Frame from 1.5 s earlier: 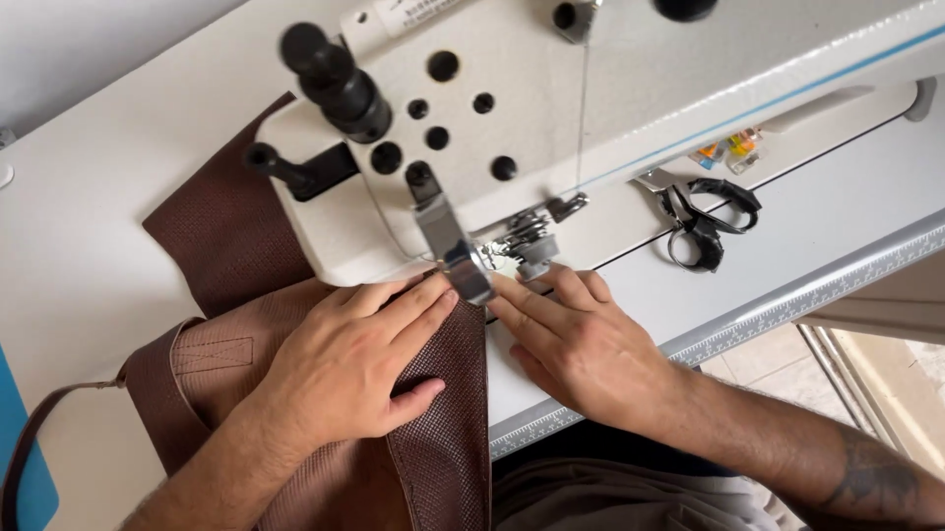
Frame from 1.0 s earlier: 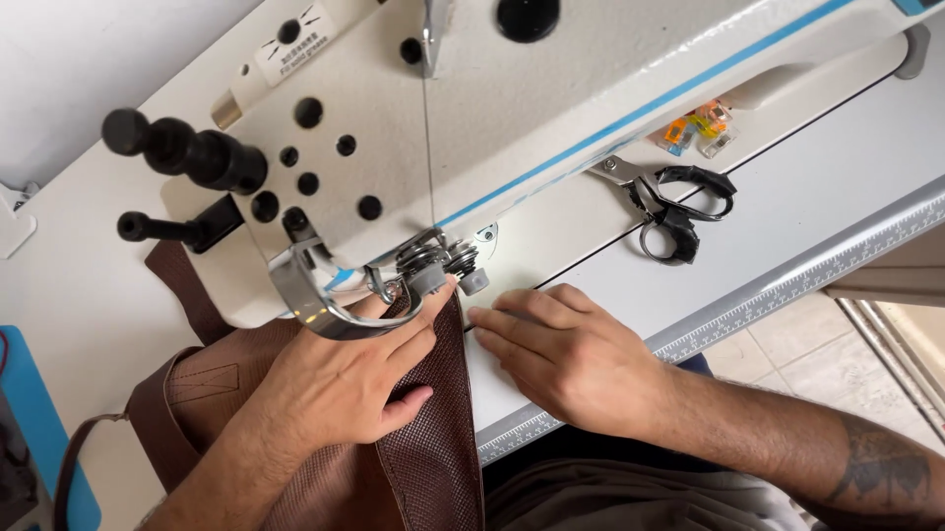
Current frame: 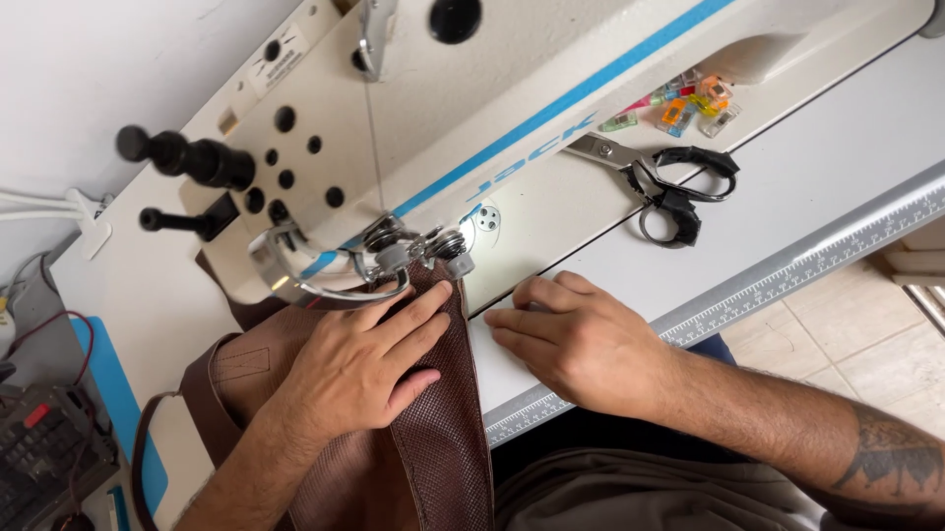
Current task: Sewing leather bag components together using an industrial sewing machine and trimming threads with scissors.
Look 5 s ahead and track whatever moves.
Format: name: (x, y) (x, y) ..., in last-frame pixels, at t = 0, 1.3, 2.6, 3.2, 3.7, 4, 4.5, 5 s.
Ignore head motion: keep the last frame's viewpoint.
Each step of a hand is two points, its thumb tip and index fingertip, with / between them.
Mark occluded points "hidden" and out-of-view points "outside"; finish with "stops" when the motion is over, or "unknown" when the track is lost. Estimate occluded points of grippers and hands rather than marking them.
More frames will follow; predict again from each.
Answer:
brown leather bag: (288, 369) (302, 376) (318, 382) (312, 372) (327, 367) (339, 376) (344, 376) (351, 385)
left hand: (440, 371)/(443, 318) (425, 375)/(425, 311) (441, 346)/(422, 282) (440, 329)/(414, 266) (447, 357)/(443, 329) (447, 321)/(476, 289) (442, 296)/(476, 283) (501, 374)/(524, 366)
right hand: (504, 348)/(492, 330) (475, 330)/(442, 290) (470, 325)/(448, 301) (468, 306)/(439, 284) (520, 388)/(505, 360) (535, 401)/(512, 367) (585, 394)/(562, 371) (559, 453)/(541, 431)

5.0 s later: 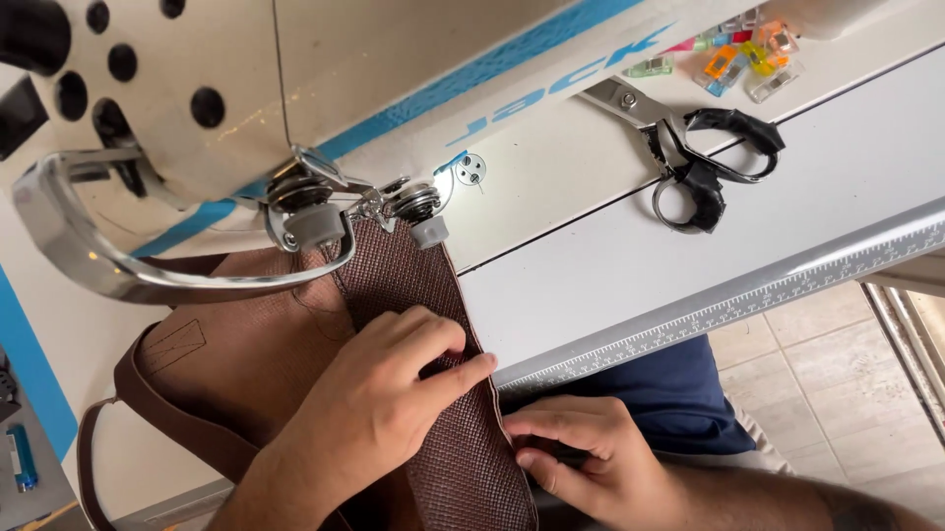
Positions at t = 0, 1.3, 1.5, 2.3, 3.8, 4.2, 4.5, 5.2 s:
brown leather bag: (273, 361) (285, 361) (285, 360) (284, 353) (293, 357) (284, 360) (269, 365) (262, 366)
left hand: (463, 363)/(491, 355) (489, 392)/(471, 416) (490, 387)/(485, 399) (483, 401)/(480, 395) (492, 394)/(489, 388) (483, 401)/(484, 389) (507, 513)/(514, 503) (491, 530)/(498, 518)
right hand: (520, 456)/(502, 428) (521, 437)/(500, 403) (528, 427)/(507, 397) (515, 385)/(512, 391) (517, 384)/(511, 391) (528, 408)/(519, 396) (516, 424)/(508, 410) (502, 441)/(477, 409)

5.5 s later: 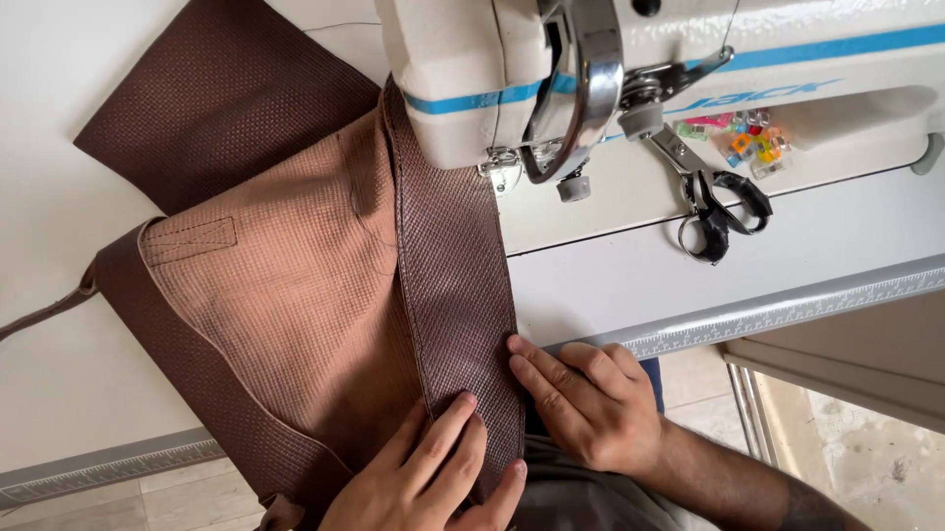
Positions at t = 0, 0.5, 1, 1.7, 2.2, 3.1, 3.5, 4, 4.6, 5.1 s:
brown leather bag: (303, 273) (303, 248) (297, 226) (289, 197) (284, 177) (281, 154) (282, 149) (271, 147) (268, 137) (269, 134)
left hand: (501, 482)/(522, 459) (489, 454)/(519, 434) (485, 428)/(514, 408) (480, 394)/(506, 366) (487, 378)/(500, 348) (477, 345)/(490, 325) (457, 351)/(490, 308) (441, 328)/(465, 298) (440, 307)/(448, 295) (439, 298)/(449, 288)
right hand: (536, 385)/(517, 355) (536, 359)/(514, 331) (531, 330)/(510, 304) (532, 298)/(504, 271) (530, 279)/(501, 253) (533, 253)/(500, 231) (534, 250)/(500, 224) (515, 234)/(482, 210) (507, 224)/(470, 206) (521, 260)/(487, 232)

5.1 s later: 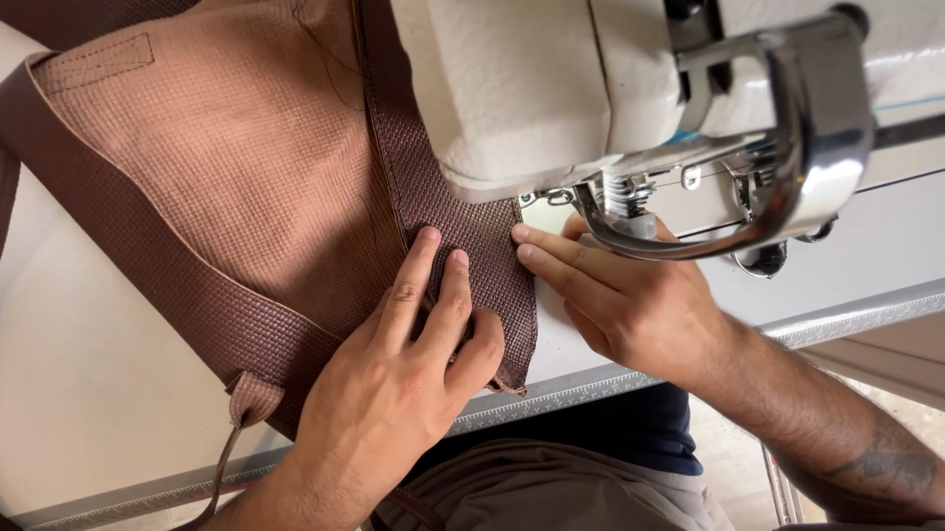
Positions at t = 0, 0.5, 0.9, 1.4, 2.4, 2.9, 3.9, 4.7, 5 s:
brown leather bag: (251, 133) (230, 142) (226, 135) (230, 126) (222, 115) (231, 103) (219, 96) (209, 109) (201, 113)
left hand: (467, 336)/(478, 319) (465, 343)/(473, 328) (469, 341)/(476, 324) (465, 333)/(475, 318) (458, 313)/(468, 299) (465, 298)/(468, 287) (461, 273)/(473, 254) (452, 273)/(459, 273) (445, 281)/(451, 284)
right hand: (563, 282)/(524, 247) (584, 279)/(547, 250) (626, 261)/(587, 242) (652, 271)/(622, 236) (654, 269)/(619, 238) (655, 270)/(633, 232) (659, 278)/(622, 248) (641, 268)/(618, 252) (617, 258)/(598, 256)

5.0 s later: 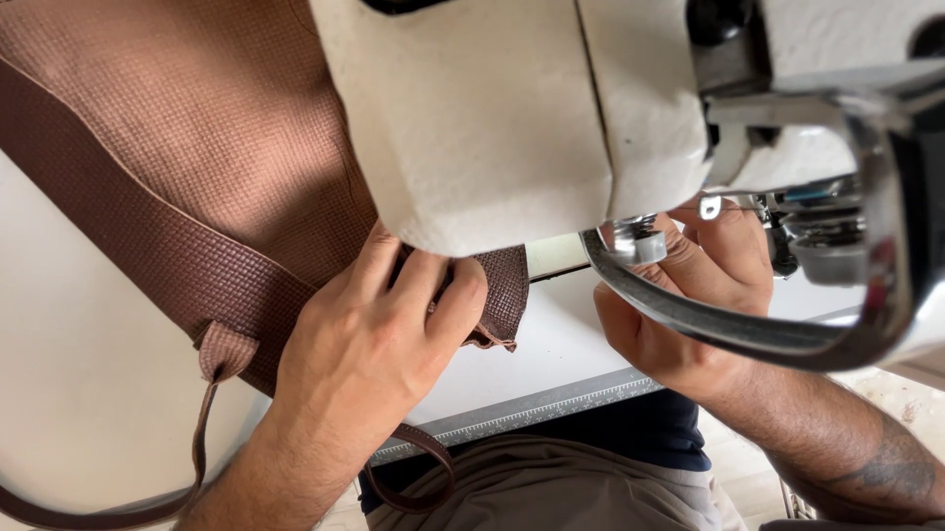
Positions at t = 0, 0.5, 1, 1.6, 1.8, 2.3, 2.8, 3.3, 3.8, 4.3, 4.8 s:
brown leather bag: (199, 103) (211, 125) (206, 130) (216, 134) (210, 137) (212, 141) (208, 153) (215, 138) (213, 132) (221, 121) (231, 114)
left hand: (451, 270)/(457, 272) (456, 284)/(472, 279) (451, 294)/(473, 282) (463, 303)/(471, 290) (461, 308)/(472, 294) (472, 322)/(476, 302) (462, 323)/(470, 309) (464, 302)/(466, 301) (458, 291)/(466, 287) (469, 283)/(466, 285) (476, 273)/(469, 274)
right hand: (625, 242)/(606, 240) (665, 258)/(647, 275) (651, 255)/(638, 269) (660, 253)/(647, 273) (656, 259)/(650, 282) (667, 258)/(663, 295) (668, 266)/(654, 285) (659, 264)/(627, 239) (694, 251)/(695, 228) (687, 249)/(676, 209) (687, 249)/(666, 206)

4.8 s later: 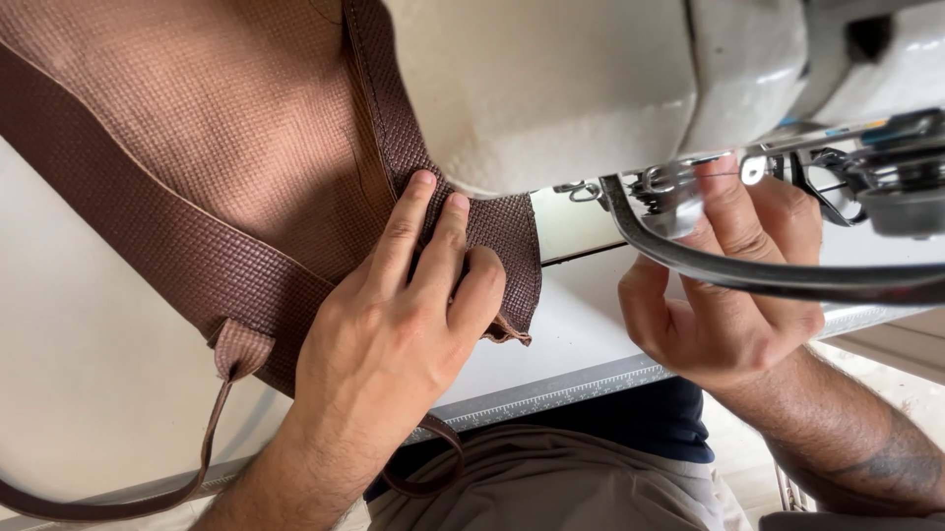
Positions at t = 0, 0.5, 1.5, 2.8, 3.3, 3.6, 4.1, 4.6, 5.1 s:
brown leather bag: (229, 103) (222, 101) (217, 82) (198, 84) (169, 82) (169, 78) (183, 60) (185, 47) (182, 42)
left hand: (478, 264)/(472, 265) (468, 259)/(464, 257) (466, 243)/(462, 242) (437, 216)/(465, 197) (471, 260)/(486, 284) (467, 258)/(479, 283) (456, 230)/(457, 269) (477, 215)/(481, 236) (484, 212)/(509, 201)
right hand: (691, 239)/(671, 195) (675, 237)/(657, 197) (677, 244)/(665, 200) (694, 268)/(671, 246) (607, 227)/(585, 228) (598, 271)/(549, 252) (574, 279)/(534, 231) (581, 279)/(546, 244) (579, 280)/(547, 239)

